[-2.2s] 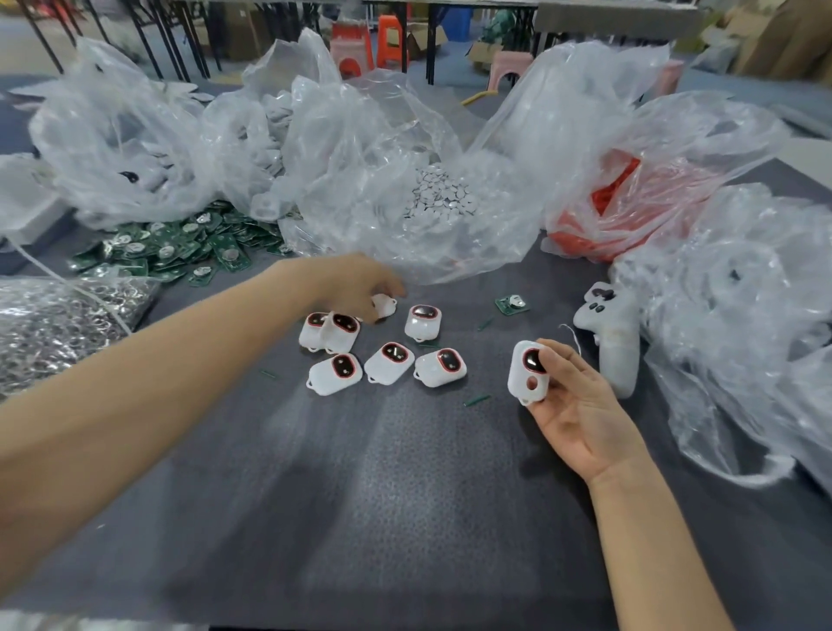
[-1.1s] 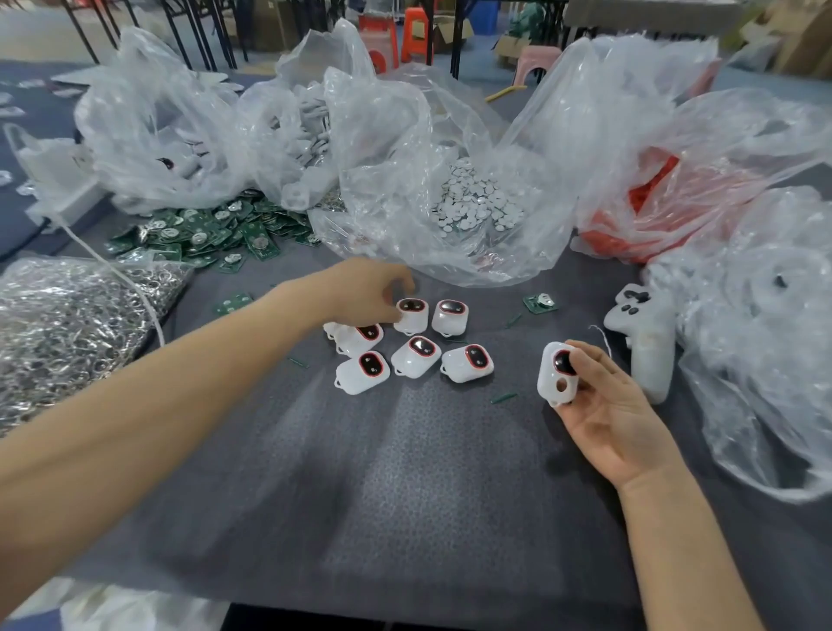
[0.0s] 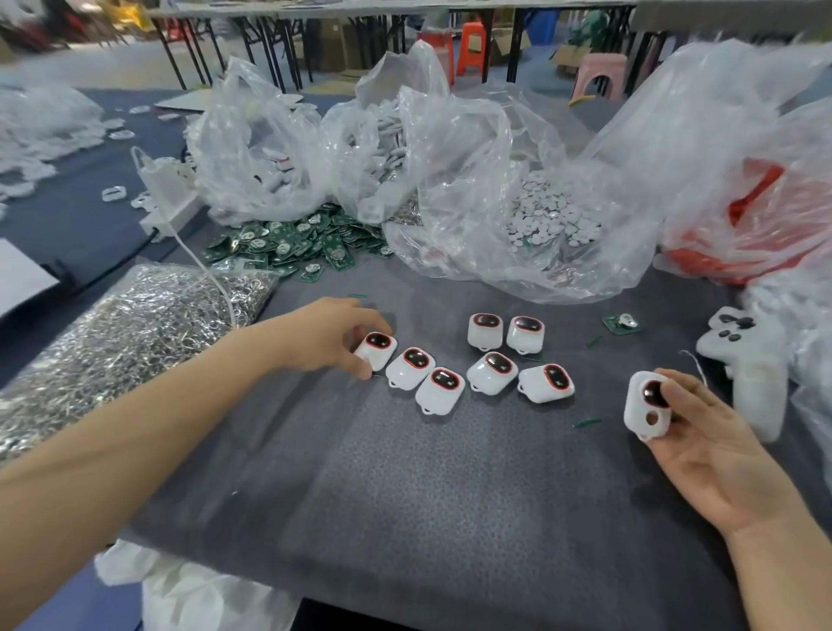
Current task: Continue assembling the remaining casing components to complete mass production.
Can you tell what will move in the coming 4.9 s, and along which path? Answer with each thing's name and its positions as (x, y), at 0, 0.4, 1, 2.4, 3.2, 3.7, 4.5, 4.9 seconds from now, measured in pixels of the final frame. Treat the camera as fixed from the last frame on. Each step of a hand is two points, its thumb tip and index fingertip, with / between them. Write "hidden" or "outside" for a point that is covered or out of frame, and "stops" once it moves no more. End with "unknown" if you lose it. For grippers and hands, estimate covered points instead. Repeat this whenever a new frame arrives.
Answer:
white front casing shell with dark window: (647, 405) (625, 411) (636, 402) (580, 357) (567, 353) (583, 378) (589, 396) (592, 397)
small round white button: hidden hidden hidden hidden hidden (671, 366) (644, 378) (629, 388)
left hand: (370, 380)/(394, 332) (614, 379)/(590, 330) (626, 379)/(633, 389) (571, 350)/(596, 326) (558, 361)/(577, 311) (570, 380)/(599, 354) (579, 395)/(618, 375) (582, 393)/(607, 374)
right hand: (663, 387)/(659, 376) (636, 394)/(635, 386) (669, 388)/(648, 380) (568, 225)/(548, 225) (546, 237)/(547, 231) (670, 375)/(669, 361) (644, 385)/(649, 380) (625, 389)/(631, 386)

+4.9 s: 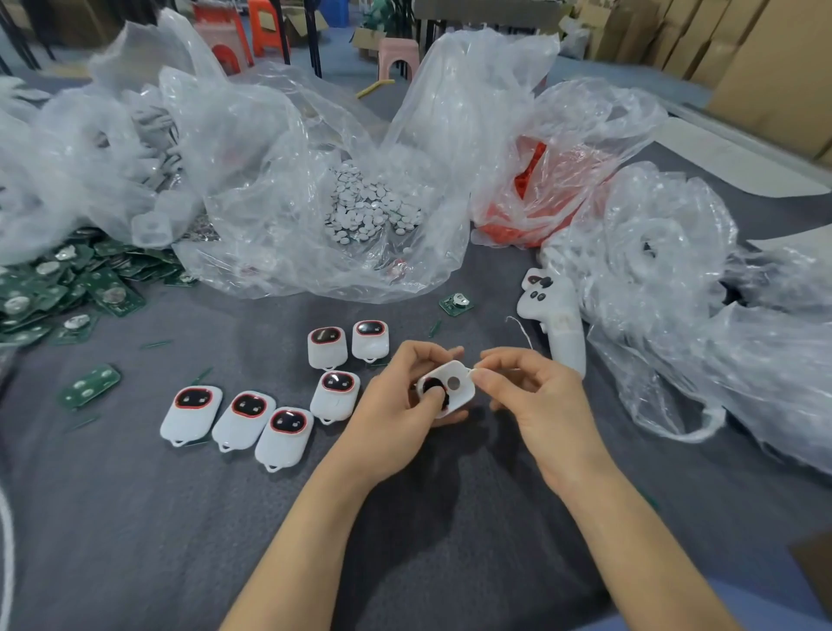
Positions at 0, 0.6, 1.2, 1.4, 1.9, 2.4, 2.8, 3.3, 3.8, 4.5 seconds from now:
white front casing shell with dark window: (446, 389) (446, 388) (450, 395) (449, 397) (462, 403) (460, 406) (458, 408) (462, 401) (460, 398) (459, 407)
small round white button: (474, 372) (458, 382) hidden hidden hidden hidden hidden hidden hidden hidden
translucent plastic insert: hidden hidden hidden hidden hidden hidden hidden hidden (475, 234) (464, 383)
left hand: (437, 387)/(453, 364) (437, 388)/(459, 363) (441, 393)/(469, 367) (440, 394)/(469, 371) (472, 422)/(474, 364) (472, 426)/(470, 384) (471, 421)/(464, 382) (479, 417)/(472, 381) (478, 414)/(461, 347) (437, 380)/(445, 387)
right hand: (472, 373)/(475, 371) (457, 382)/(477, 365) (456, 391)/(457, 363) (458, 399)/(455, 366) (470, 401)/(463, 386) (478, 383)/(465, 376) (457, 397)/(471, 375) (486, 255)/(465, 246) (494, 226)/(476, 213) (475, 377)/(479, 374)

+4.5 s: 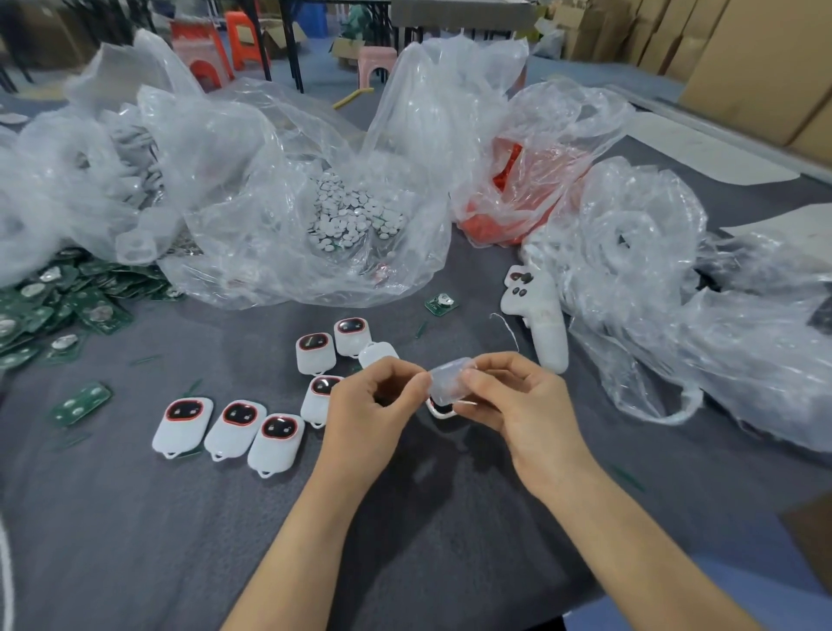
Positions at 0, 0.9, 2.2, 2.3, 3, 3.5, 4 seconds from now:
white front casing shell with dark window: (443, 405) (443, 405) (449, 400) (449, 400) (450, 397) (451, 393) (449, 385)
translucent plastic insert: (450, 380) (441, 357) (450, 397) (450, 397) (451, 394) (452, 392) (450, 385)
left hand: (424, 378)/(432, 385) (422, 372)/(427, 373) (456, 425)/(443, 408) (456, 426)/(442, 411) (456, 421)/(445, 404) (456, 419)/(444, 406) (454, 409)/(442, 403)
right hand: (461, 373)/(464, 369) (461, 365)/(459, 353) (457, 380)/(463, 382) (457, 383)/(462, 384) (462, 389)/(466, 385) (561, 214)/(543, 218) (594, 241)/(594, 224)

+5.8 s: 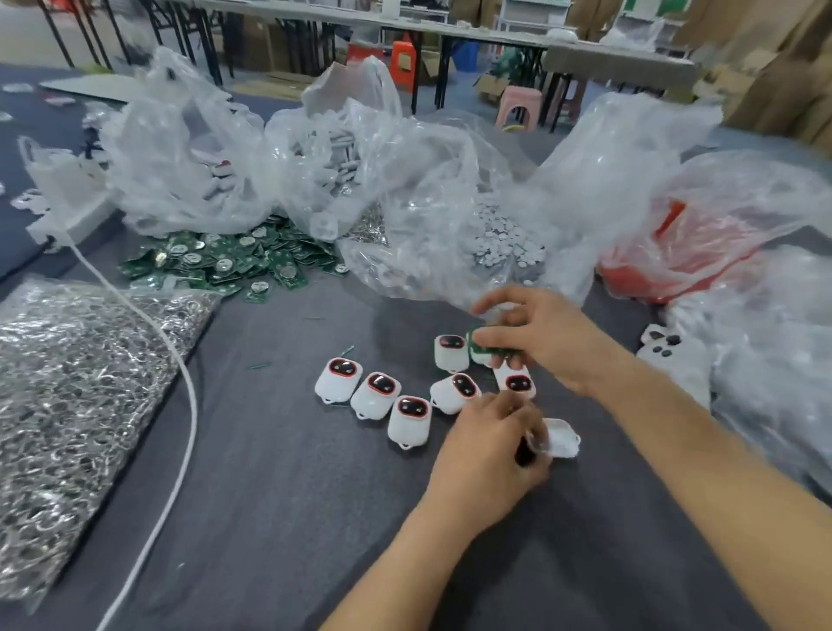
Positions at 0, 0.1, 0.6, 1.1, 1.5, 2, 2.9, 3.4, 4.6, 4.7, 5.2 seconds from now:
white front casing shell with dark window: (553, 438) (570, 454) (570, 453) (565, 449) (565, 448) (563, 446) (578, 453) stops
translucent plastic insert: (553, 437) (569, 453) (568, 452) (565, 449) (564, 447) (560, 444) (561, 443) (561, 443) hidden hidden hidden
green circuit board with coin cell: (486, 343) (572, 350) (583, 391) (575, 393) (575, 394) (624, 389) (554, 417) (595, 411) (586, 444) (574, 446) (563, 449)
left hand: (541, 451)/(539, 440) (550, 464)/(553, 449) (548, 469)/(558, 458) (544, 466)/(551, 457) (546, 464)/(547, 454) (527, 449)/(558, 430) (533, 421)/(530, 432) (525, 418)/(542, 397) (568, 482)/(565, 400) (564, 479)/(563, 401) (568, 476)/(563, 410)
right hand: (474, 342)/(474, 324) (556, 354)/(559, 345) (573, 400)/(579, 390) (566, 394)/(572, 370) (575, 389)/(584, 378) (613, 393)/(614, 379) (565, 430)/(561, 418) (598, 417)/(610, 410) (597, 437)/(596, 427) (586, 438)/(585, 431) (578, 434)/(570, 432)

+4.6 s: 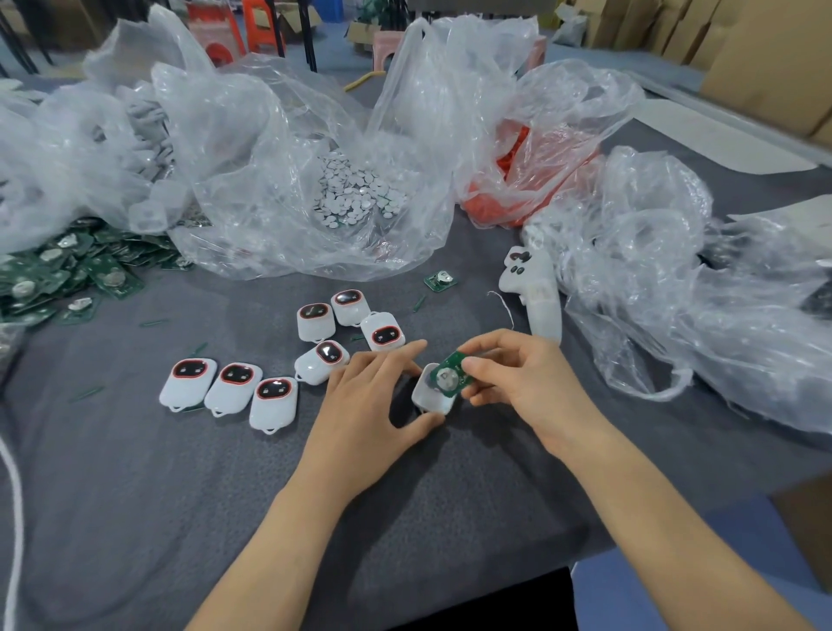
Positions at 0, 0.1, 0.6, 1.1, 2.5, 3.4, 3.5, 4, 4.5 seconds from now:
green circuit board with coin cell: (451, 375) (442, 380) (436, 385) (436, 387) (433, 386) (432, 386) (432, 390) (436, 385) (441, 380)
left hand: (442, 415)/(427, 339) (439, 414)/(426, 340) (440, 409)/(428, 349) (439, 412)/(428, 350) (436, 411)/(425, 380) (436, 408)/(429, 378) (436, 408)/(432, 382) (437, 405)/(434, 368) (437, 408)/(421, 375)
right hand: (462, 365)/(458, 357) (454, 369)/(448, 363) (449, 367)/(440, 367) (448, 366)/(438, 367) (440, 366)/(434, 365) (438, 367)/(432, 364) (437, 369)/(430, 367) (440, 366)/(437, 361) (445, 358)/(449, 357)

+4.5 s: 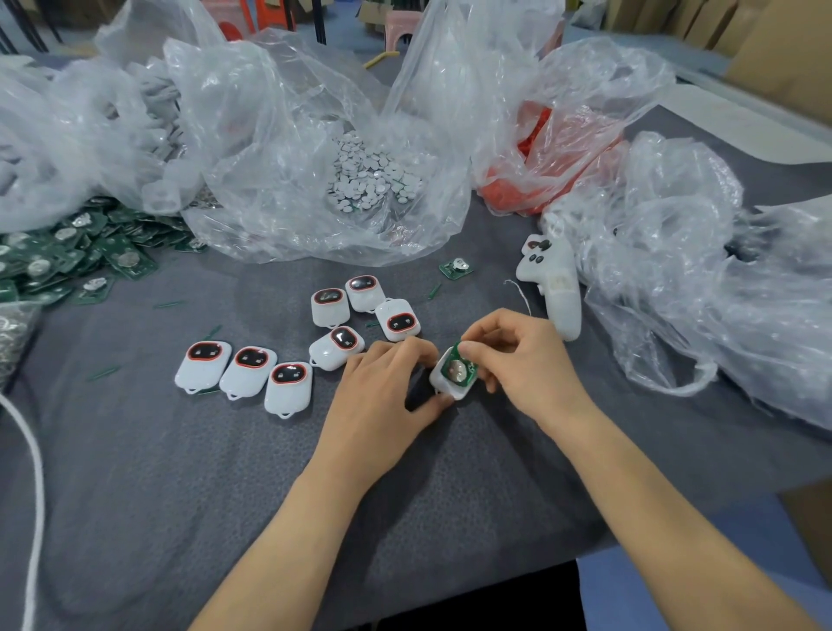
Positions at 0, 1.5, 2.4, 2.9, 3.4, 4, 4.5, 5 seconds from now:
white front casing shell with dark window: (452, 376) (453, 375) (426, 361) (422, 369) stops
green circuit board with coin cell: (458, 368) (455, 373) (427, 361) (424, 370) (424, 373) (422, 362) stops
white back cover: hidden hidden hidden hidden hidden (253, 132) (418, 347) (449, 327)
left hand: (453, 397)/(438, 363) (455, 396)/(446, 377) (203, 216)/(213, 208) (188, 166)/(182, 163) (135, 141)/(133, 140) (223, 129)/(255, 133) (398, 338)/(417, 343) (401, 350)/(397, 331)
right hand: (461, 346)/(467, 346) (453, 354)/(467, 352) (405, 398)/(413, 356) (401, 367)/(403, 387) (417, 424)/(411, 394) (391, 388)/(405, 345) (424, 366)/(420, 323) (436, 343)/(457, 299)

